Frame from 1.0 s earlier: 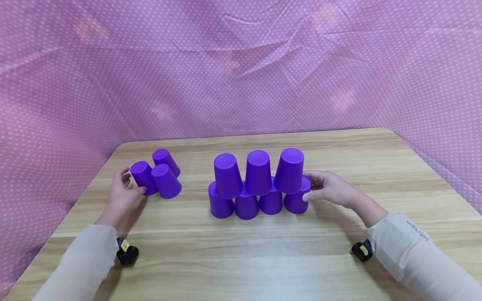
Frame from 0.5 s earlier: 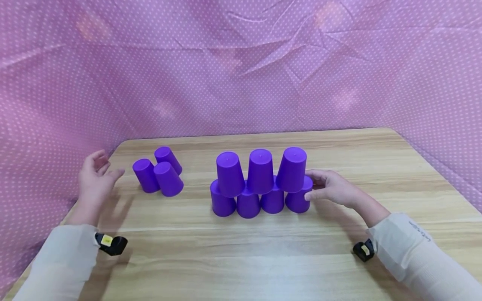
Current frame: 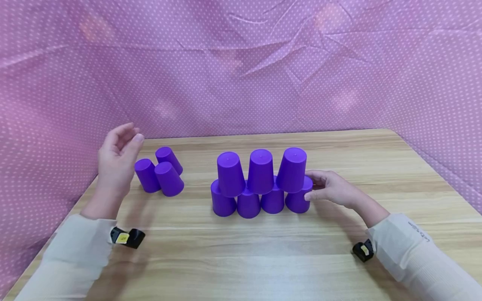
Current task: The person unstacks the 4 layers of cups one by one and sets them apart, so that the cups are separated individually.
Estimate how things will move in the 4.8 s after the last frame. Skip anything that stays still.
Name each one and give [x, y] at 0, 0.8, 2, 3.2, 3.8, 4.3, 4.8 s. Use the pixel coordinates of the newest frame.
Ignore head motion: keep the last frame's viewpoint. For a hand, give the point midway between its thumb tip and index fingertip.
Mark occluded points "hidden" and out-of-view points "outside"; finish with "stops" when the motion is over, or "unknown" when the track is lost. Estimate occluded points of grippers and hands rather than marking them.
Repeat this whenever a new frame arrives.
purple plastic cup: [231, 174] [231, 174] [230, 173] [222, 166] [203, 152] [180, 144] [147, 147]
left hand: [135, 131] [194, 136] [227, 169] [219, 163] [199, 149] [176, 140] [144, 143]

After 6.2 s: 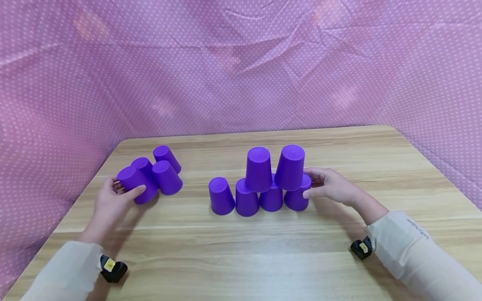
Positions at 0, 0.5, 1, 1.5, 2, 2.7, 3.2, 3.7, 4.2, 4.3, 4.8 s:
left hand: [131, 180] [136, 182] [139, 183] [131, 173] [130, 155] [157, 140] [187, 145] [215, 157] [241, 162] [245, 163] [254, 164]

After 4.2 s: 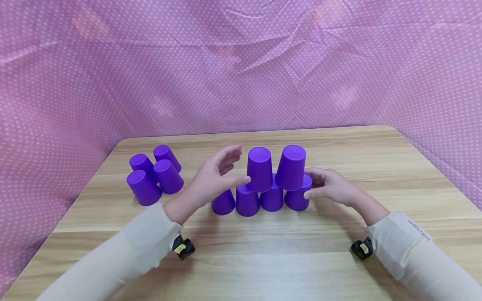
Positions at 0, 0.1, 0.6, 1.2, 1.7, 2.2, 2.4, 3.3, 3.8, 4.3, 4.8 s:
purple plastic cup: [260, 169] [260, 169] [260, 169] [259, 168] [259, 168] [255, 162] [251, 159] [212, 145] [183, 143] [157, 145] [123, 147]
left hand: [241, 162] [245, 163] [254, 164] [257, 165] [257, 165] [252, 159] [247, 155] [207, 143] [179, 141] [154, 144] [118, 146]

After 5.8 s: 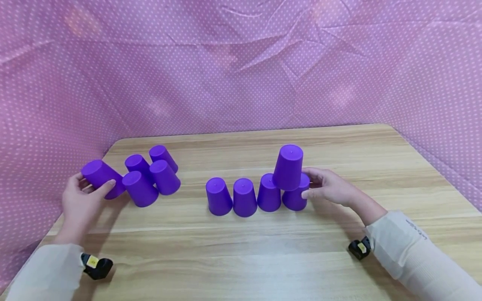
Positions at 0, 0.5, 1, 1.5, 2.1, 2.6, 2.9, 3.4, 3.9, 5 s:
purple plastic cup: [103, 179] [113, 186] [116, 190] [118, 190] [117, 194] stops
left hand: [100, 176] [106, 183] [114, 186] [115, 187] [98, 174] [126, 153] [151, 145] [198, 146] [241, 153] [282, 160]

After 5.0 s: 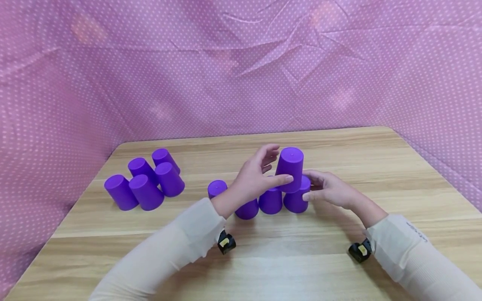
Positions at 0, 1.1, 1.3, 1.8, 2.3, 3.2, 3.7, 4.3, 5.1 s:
purple plastic cup: [289, 170] [290, 170] [291, 170] [285, 166] [272, 161] [226, 152] [202, 158] [172, 172] [155, 196]
left hand: [283, 162] [288, 165] [288, 165] [283, 162] [267, 156] [220, 149] [196, 155] [166, 169] [149, 194]

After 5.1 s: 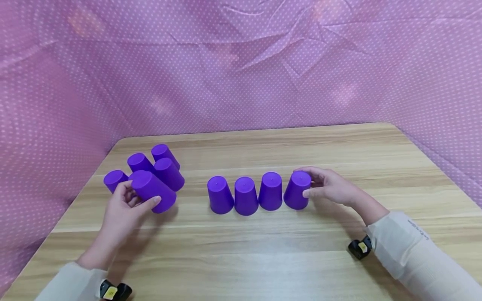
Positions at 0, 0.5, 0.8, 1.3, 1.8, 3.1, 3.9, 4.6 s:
purple plastic cup: [154, 191] [156, 197] [156, 198] [158, 198] [158, 200] [162, 199] stops
left hand: [148, 189] [150, 195] [149, 195] [151, 195] [151, 198] [170, 170] [212, 181] [217, 188]

